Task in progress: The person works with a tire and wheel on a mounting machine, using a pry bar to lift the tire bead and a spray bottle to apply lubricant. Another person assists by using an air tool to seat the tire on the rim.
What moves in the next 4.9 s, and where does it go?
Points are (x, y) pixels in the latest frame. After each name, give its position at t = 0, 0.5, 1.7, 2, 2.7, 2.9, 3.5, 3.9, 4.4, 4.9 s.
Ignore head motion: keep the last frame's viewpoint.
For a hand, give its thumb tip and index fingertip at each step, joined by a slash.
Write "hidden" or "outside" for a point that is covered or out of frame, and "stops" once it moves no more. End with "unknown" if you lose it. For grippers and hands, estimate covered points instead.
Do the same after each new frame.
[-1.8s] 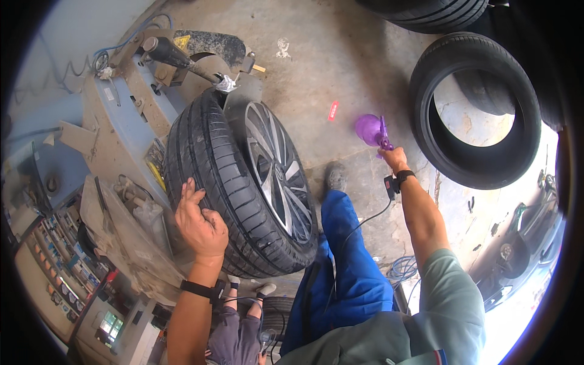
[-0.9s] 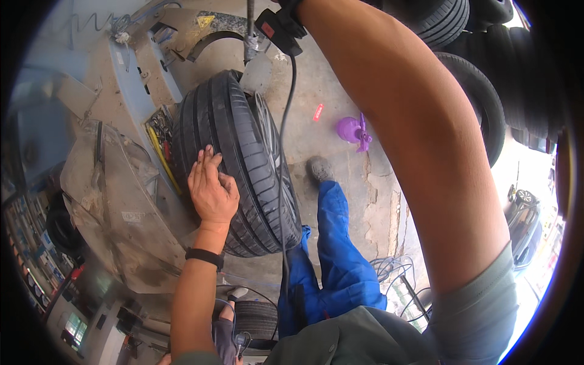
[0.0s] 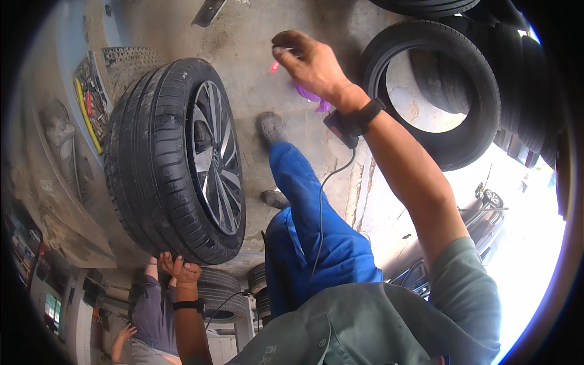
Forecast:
black tire on silver-spoked alloy wheel: (175, 160) (195, 249) (228, 285) (227, 296) (230, 308) (233, 319) (242, 321) (249, 319) (257, 316) (263, 304)
left hand: (185, 262)/(180, 253) (216, 283)/(208, 282) (231, 288)/(215, 301) (230, 295)/(216, 309) (261, 301)/(251, 308) (248, 319)/(240, 324) (250, 319)/(244, 318) (273, 316)/(270, 312) (278, 310)/(281, 305) (290, 290)/(288, 282)
right hand: (276, 53)/(279, 40) (204, 234)/(170, 243) (218, 268)/(193, 284) (222, 284)/(200, 299) (238, 309)/(232, 319) (240, 316)/(239, 320) (235, 324)/(226, 323) (251, 326)/(244, 325) (251, 324)/(250, 323) (260, 318)/(259, 317)

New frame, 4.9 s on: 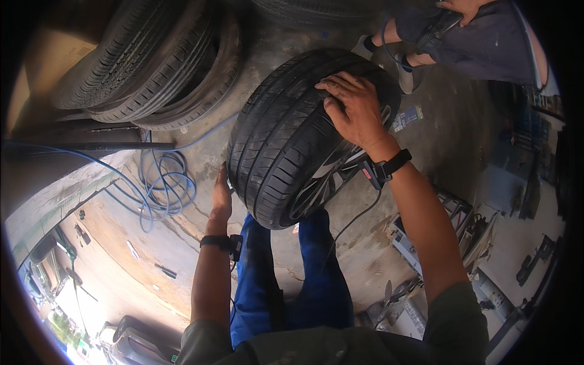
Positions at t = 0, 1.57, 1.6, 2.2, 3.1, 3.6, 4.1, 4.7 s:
black tire on silver-spoked alloy wheel: (308, 135) (339, 112) (336, 110) (276, 66) (291, 81) (288, 93) (258, 86) (251, 60)
left hand: (221, 166)/(226, 161) (251, 123)/(252, 130) (248, 115)/(248, 123) (201, 56)/(214, 63) (224, 57)/(212, 55) (225, 60)/(212, 60) (202, 68)/(203, 71) (199, 62)/(196, 58)
right hand: (329, 99)/(322, 86) (356, 168)/(341, 165) (348, 165)/(336, 163) (260, 66)/(259, 70) (288, 130)/(292, 122) (301, 133)/(303, 127) (207, 53)/(209, 43) (201, 53)/(201, 49)

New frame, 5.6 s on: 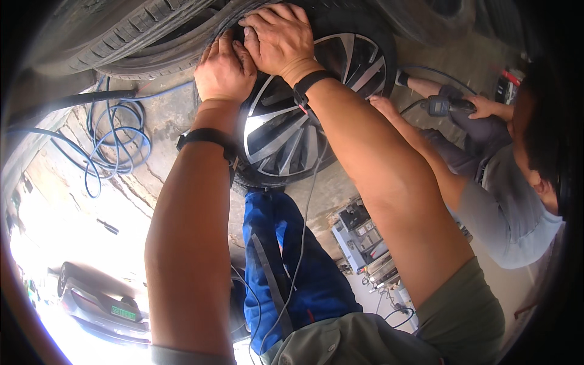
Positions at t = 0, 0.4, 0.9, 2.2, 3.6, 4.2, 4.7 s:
black tire on silver-spoked alloy wheel: (301, 100) (298, 95) (296, 95) (291, 94) (295, 101) (287, 97) (294, 83)
left hand: (236, 40)/(235, 30) (234, 49)/(225, 36) (218, 73)/(211, 66) (206, 151)/(194, 149) (223, 222)/(210, 218) (225, 227)/(218, 223) (220, 173)/(186, 162)
right hand: (245, 30)/(248, 22) (243, 34)/(239, 27) (235, 58)/(235, 49) (203, 154)/(194, 145) (207, 159)/(193, 153) (189, 164)/(175, 152) (205, 144)/(173, 139)

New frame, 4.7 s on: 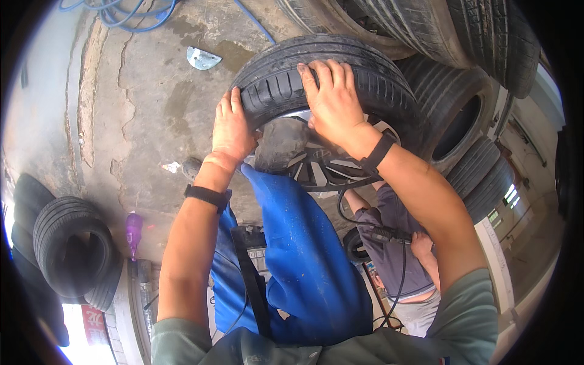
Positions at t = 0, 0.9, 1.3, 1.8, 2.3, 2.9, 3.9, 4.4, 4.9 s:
black tire on silver-spoked alloy wheel: (327, 111) (308, 152) stops
left hand: (256, 133)/(236, 86) (126, 295)/(117, 286) (139, 346)/(130, 338) outside/(132, 360) outside outside outside outside outside
right hand: (316, 105)/(305, 65) (368, 349)/(370, 336) outside outside outside outside outside unknown

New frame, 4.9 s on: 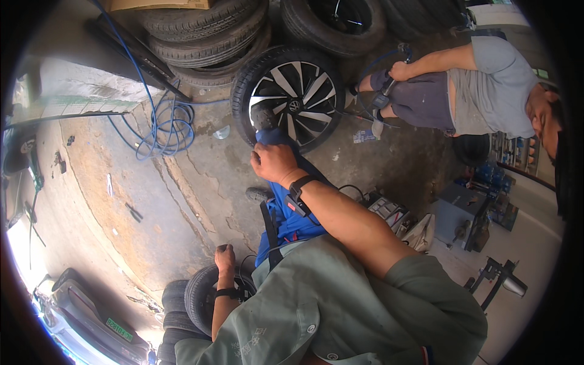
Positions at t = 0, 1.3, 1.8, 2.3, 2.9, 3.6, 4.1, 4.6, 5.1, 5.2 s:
left hand: (229, 244)/(228, 246) (226, 242)/(227, 244) (225, 240)/(225, 242) (228, 241)/(228, 242) (228, 242)/(228, 243) (227, 239)/(228, 243) (227, 152)/(229, 153) (240, 87)/(239, 77) (237, 98)/(236, 89) (237, 113)/(236, 104)

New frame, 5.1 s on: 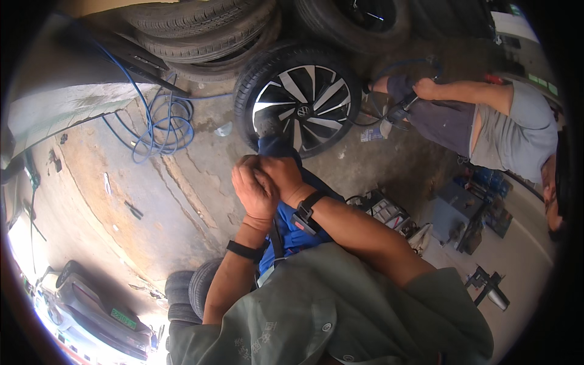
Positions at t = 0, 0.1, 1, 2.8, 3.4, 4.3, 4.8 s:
black tire on silver-spoked alloy wheel: (297, 104) (297, 104) (297, 104) (288, 96) (289, 88) (292, 95) (290, 94)
left hand: (259, 170)/(257, 158) (260, 188)/(258, 177) (266, 211)/(263, 201) (241, 109)/(223, 99) (254, 74)/(234, 61) (255, 82)/(236, 69) (253, 81)/(236, 72)
right hand: (251, 170)/(258, 167) (254, 186)/(260, 182) (259, 208)/(261, 204) (290, 61)/(295, 38) (280, 52)/(277, 28) (282, 57)/(279, 34) (281, 59)/(278, 36)

